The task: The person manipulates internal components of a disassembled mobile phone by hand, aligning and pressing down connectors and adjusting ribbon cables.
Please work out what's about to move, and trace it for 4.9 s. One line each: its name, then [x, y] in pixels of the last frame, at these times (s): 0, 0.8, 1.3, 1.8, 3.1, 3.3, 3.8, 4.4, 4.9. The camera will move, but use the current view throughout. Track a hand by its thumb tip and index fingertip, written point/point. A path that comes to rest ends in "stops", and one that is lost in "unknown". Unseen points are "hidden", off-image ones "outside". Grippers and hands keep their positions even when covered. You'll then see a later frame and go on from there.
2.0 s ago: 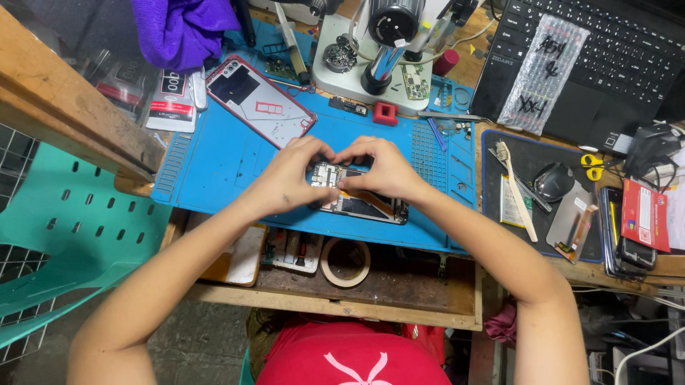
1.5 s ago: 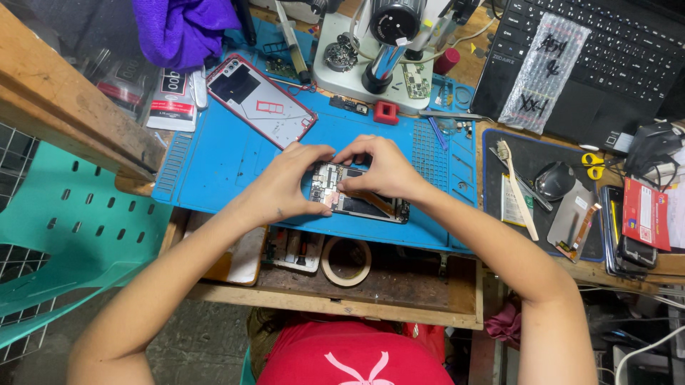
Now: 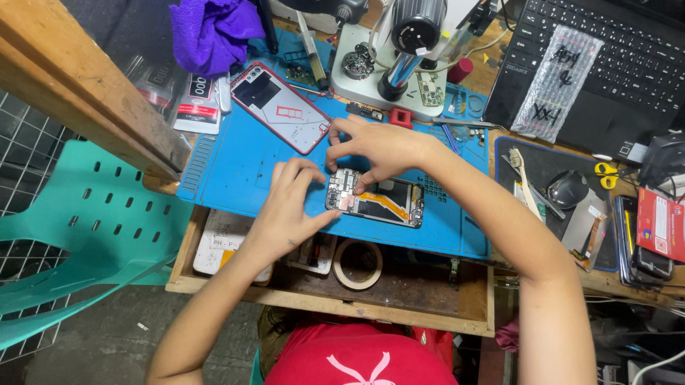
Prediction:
phone motherboard: [342, 189] [345, 188] [343, 189] [343, 189] [352, 187] [353, 187] [357, 187] stops
left hand: [337, 217]/[323, 181] [345, 220]/[331, 172] [340, 216]/[323, 182] [340, 216]/[322, 182] [356, 215]/[348, 170] [358, 210]/[353, 173] [360, 206]/[347, 176] [362, 205]/[352, 199] [366, 208]/[348, 181]
right hand: [363, 197]/[333, 167] [366, 195]/[340, 163] [363, 193]/[340, 168] [362, 196]/[342, 168] [362, 198]/[353, 167] [363, 196]/[353, 167] [370, 203]/[340, 168] [379, 195]/[385, 175] [375, 198]/[372, 175]

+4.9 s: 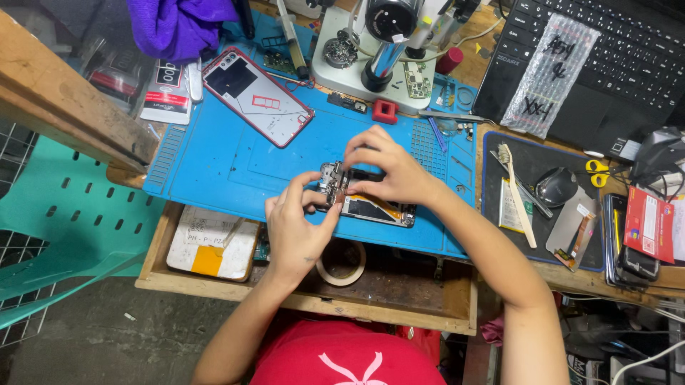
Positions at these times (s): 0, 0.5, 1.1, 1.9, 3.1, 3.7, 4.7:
phone motherboard: [335, 184] [343, 184] [343, 184] [349, 186] [348, 183] stops
right hand: [350, 194]/[346, 170] [350, 195]/[349, 166] [349, 192]/[349, 166] [351, 195]/[354, 173] [350, 196]/[337, 163] [349, 194]/[335, 163] [350, 197]/[329, 162]

